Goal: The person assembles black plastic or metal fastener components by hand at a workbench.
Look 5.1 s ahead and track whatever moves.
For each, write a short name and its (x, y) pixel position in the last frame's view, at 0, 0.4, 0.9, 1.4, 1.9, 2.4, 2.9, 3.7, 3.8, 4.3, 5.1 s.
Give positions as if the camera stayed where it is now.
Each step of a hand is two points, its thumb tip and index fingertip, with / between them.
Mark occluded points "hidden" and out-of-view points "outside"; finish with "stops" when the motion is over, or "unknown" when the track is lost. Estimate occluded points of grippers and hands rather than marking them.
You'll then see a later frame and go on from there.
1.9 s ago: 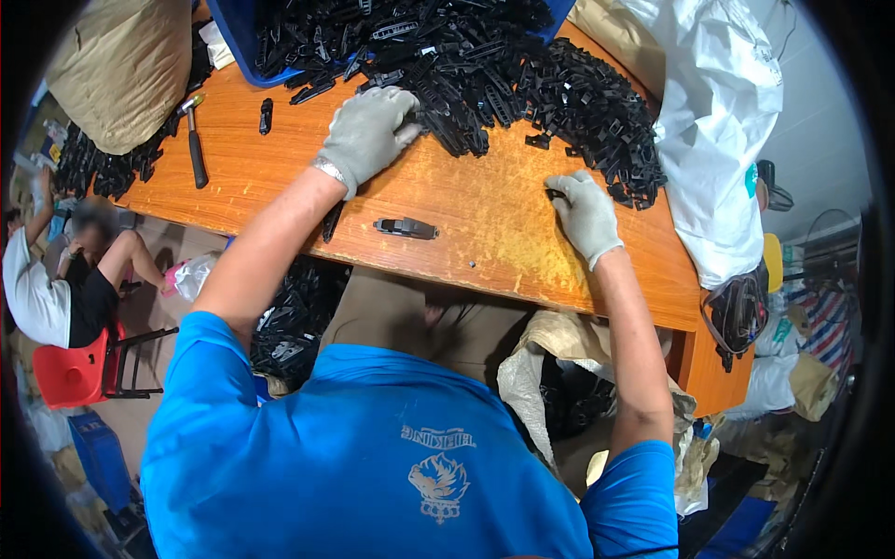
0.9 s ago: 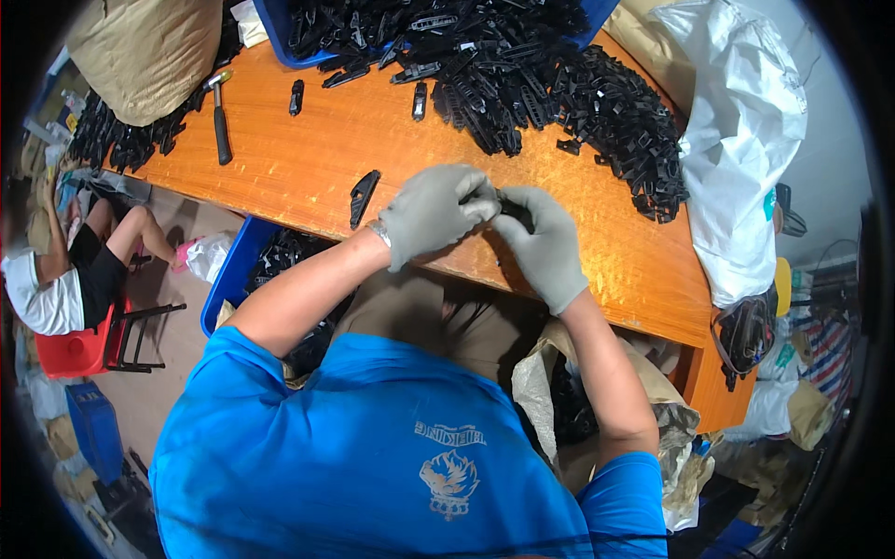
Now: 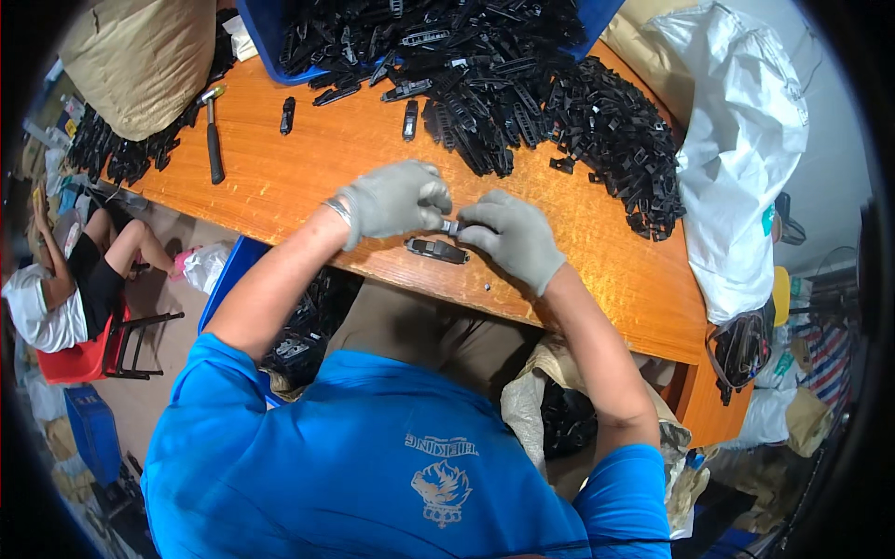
black slotted fastener strip: (445, 226) (463, 248) stops
black slotted fastener strip: hidden hidden (487, 185) (506, 175) (484, 221) (471, 210) (464, 235) stops
small black buckle: (562, 165) (559, 166) (545, 193) (529, 205) (514, 221) hidden hidden hidden hidden hidden hidden
small black buckle: hidden hidden hidden hidden hidden hidden (566, 147) (536, 200) (533, 209) (535, 231) hidden
left hand: (435, 214)/(441, 206) (463, 157)/(469, 146) (461, 200)/(478, 197) (483, 195)/(500, 188) (466, 215)/(466, 202) (462, 213)/(461, 202) (459, 172)/(455, 153) (465, 169)/(485, 164) (462, 174)/(479, 167) (477, 198)/(480, 188) (465, 206)/(468, 196)
right hand: (465, 235)/(466, 224) (561, 175)/(559, 160) (555, 199)/(544, 184) (526, 213)/(533, 203) (510, 229)/(510, 220) (481, 222)/(481, 209) (565, 152)/(570, 140) (521, 218)/(530, 198) (519, 223)/(529, 204) (530, 239)/(539, 231) (490, 215)/(493, 206)

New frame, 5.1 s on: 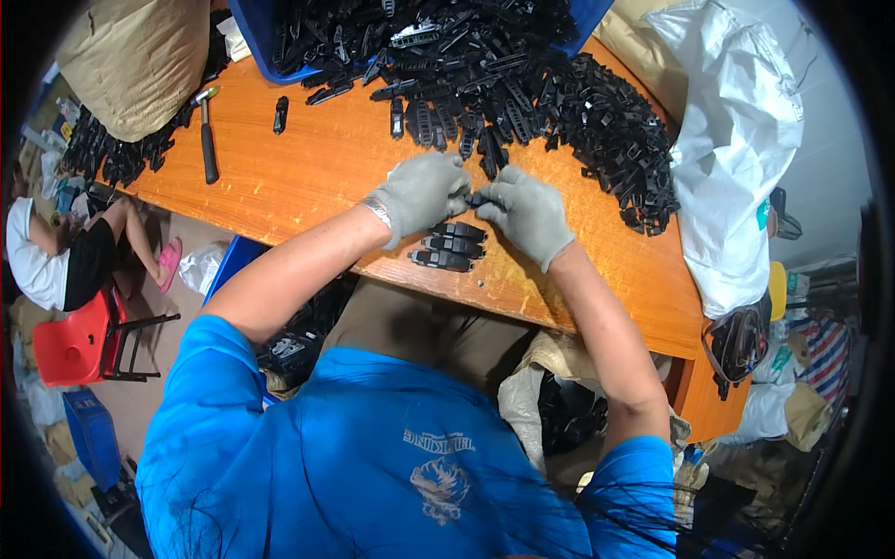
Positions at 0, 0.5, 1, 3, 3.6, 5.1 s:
black slotted fastener strip: (471, 200) (478, 228) stops
black slotted fastener strip: hidden (501, 163) (497, 200) (491, 220) stops
small black buckle: hidden (546, 141) (542, 194) hidden hidden hidden
left hand: (457, 203)/(460, 193) (484, 167)/(488, 159) (490, 200)/(497, 190) (481, 198)/(479, 190) (510, 172)/(493, 158) (490, 185)/(485, 177)
right hand: (481, 212)/(485, 202) (544, 149)/(548, 138) (526, 202)/(534, 187) (500, 205)/(501, 199) (567, 186)/(562, 178) (524, 197)/(524, 183)

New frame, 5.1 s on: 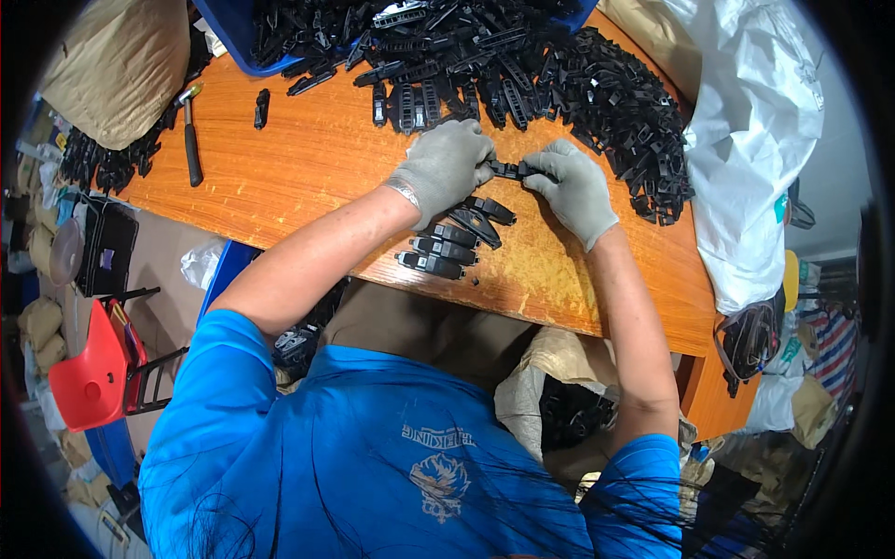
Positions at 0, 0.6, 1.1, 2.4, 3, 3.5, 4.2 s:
black slotted fastener strip: (503, 169) (488, 188) (372, 194) hidden hidden hidden hidden
tan paper sack with purple label: (219, 337) (219, 337) (219, 337) (243, 341) (239, 343) (214, 338) (173, 378)
left hand: (487, 171)/(483, 163) (465, 217)/(468, 156) (380, 281)/(372, 205) (300, 363)/(292, 355) (257, 356)/(266, 350) (212, 361)/(216, 352) (152, 383)/(158, 376)
right hand: (526, 183)/(526, 168) (514, 195)/(517, 176) (393, 212)/(401, 176) (395, 236)/(389, 220) (395, 238)/(389, 222) (398, 235)/(392, 218) (405, 232)/(396, 216)

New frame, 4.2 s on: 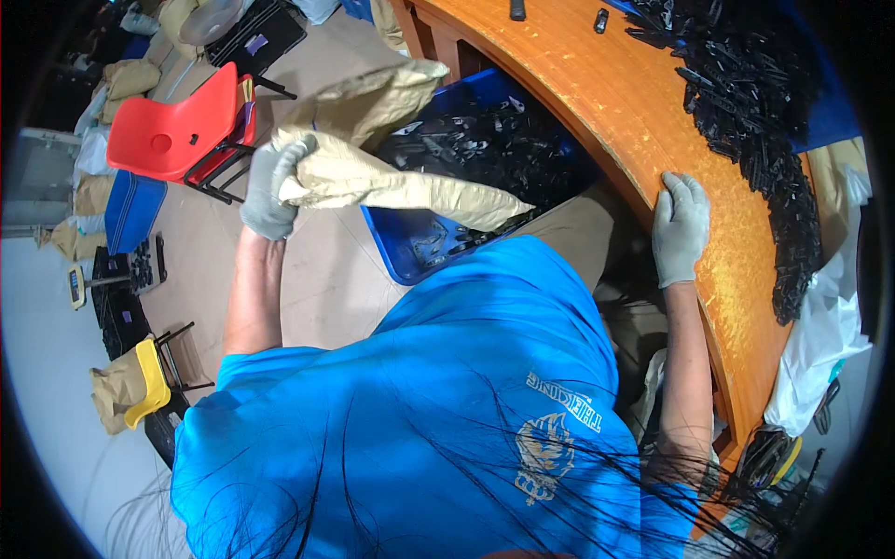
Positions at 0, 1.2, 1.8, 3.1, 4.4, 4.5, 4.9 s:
tan paper sack with purple label: (371, 147) (400, 133) (416, 108) (495, 73) (483, 121) (478, 122) (479, 188)
left hand: (306, 144)/(318, 143) (237, 3)/outside (237, 29)/outside (441, 181)/(448, 163) (433, 288)/(442, 242) (434, 272)/(433, 231) (438, 236)/(484, 160)
right hand: (666, 192)/(667, 177) (665, 190)/(666, 173) (662, 188)/(664, 172) (540, 233)/(544, 210) (573, 185)/(564, 177) (570, 181)/(561, 174) (557, 251)/(547, 243)

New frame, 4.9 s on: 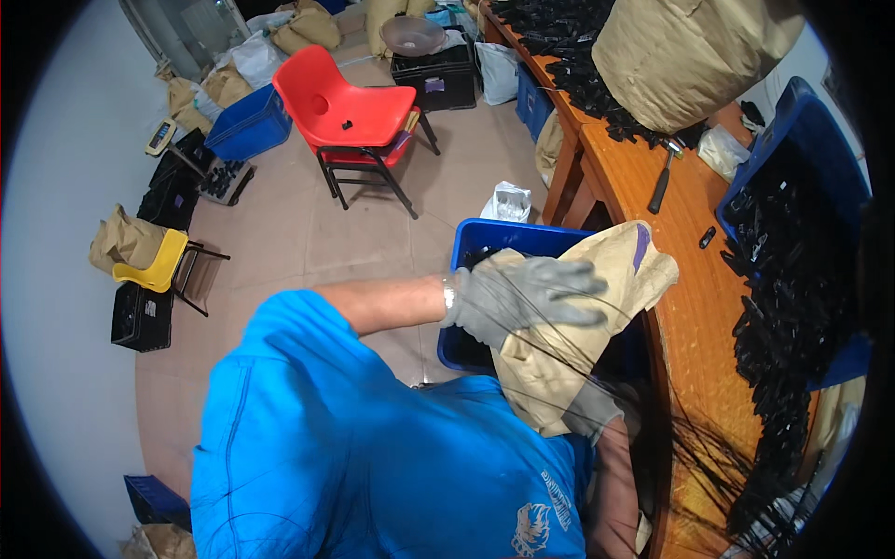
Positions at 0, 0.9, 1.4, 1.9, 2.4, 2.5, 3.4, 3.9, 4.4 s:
tan paper sack with purple label: (573, 328) (337, 173) (416, 308) (402, 306) (482, 345) (482, 345) hidden hidden hidden
black slotted fastener strip: hidden hidden hidden hidden hidden hidden (731, 339) (729, 356) (712, 380)
left hand: (525, 344)/(592, 313) (353, 186)/(347, 179) (423, 300)/(416, 292) (436, 358)/(425, 354) (652, 275)/(658, 263) (694, 261)/(706, 234) (720, 348)/(742, 324) (716, 358)/(735, 344) (707, 372)/(721, 368)
right hand: (583, 404)/(579, 395) (583, 385)/(585, 377) (581, 384)/(581, 377) (584, 393)/(586, 385) (633, 409)/(634, 398) (670, 419)/(670, 409) (766, 449)/(775, 436) (750, 442)/(760, 422) (742, 447)/(752, 430)

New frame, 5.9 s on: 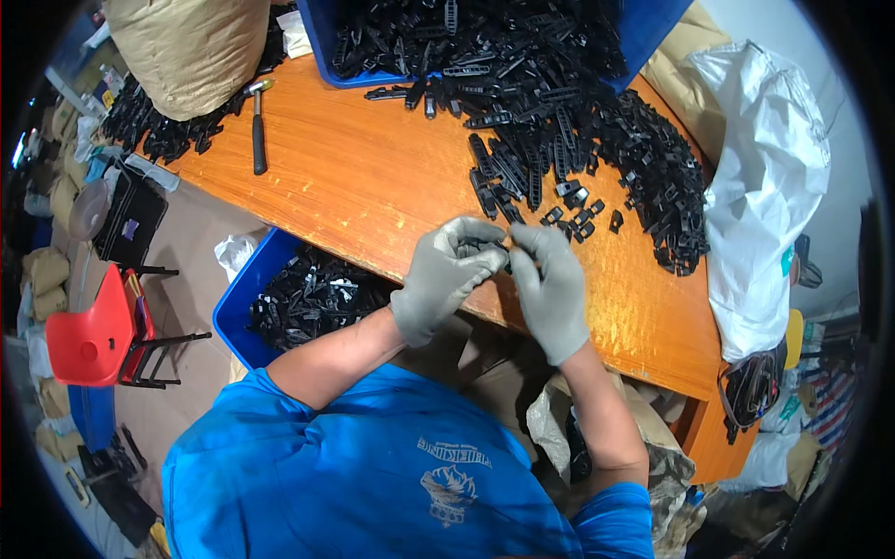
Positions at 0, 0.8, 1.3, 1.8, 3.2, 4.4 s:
black slotted fastener strip: (475, 250) (475, 240) (479, 238) (445, 246) hidden hidden
black slotted fastener strip: (484, 193) (484, 193) (484, 193) (484, 193) (471, 244) hidden
small black buckle: (552, 217) (552, 217) (552, 217) (552, 217) (493, 247) hidden
small black buckle: hidden hidden hidden (549, 226) (549, 226) (534, 241)
left hand: (501, 254)/(497, 238) (458, 239)/(464, 230) (462, 239)/(464, 233) (422, 251)/(431, 236) (453, 250)/(456, 236) (496, 221)/(501, 208)
right hand: (512, 258)/(515, 232) (494, 254)/(500, 241) (501, 252)/(503, 238) (459, 259)/(463, 245) (498, 257)/(499, 241) (540, 246)/(549, 239)

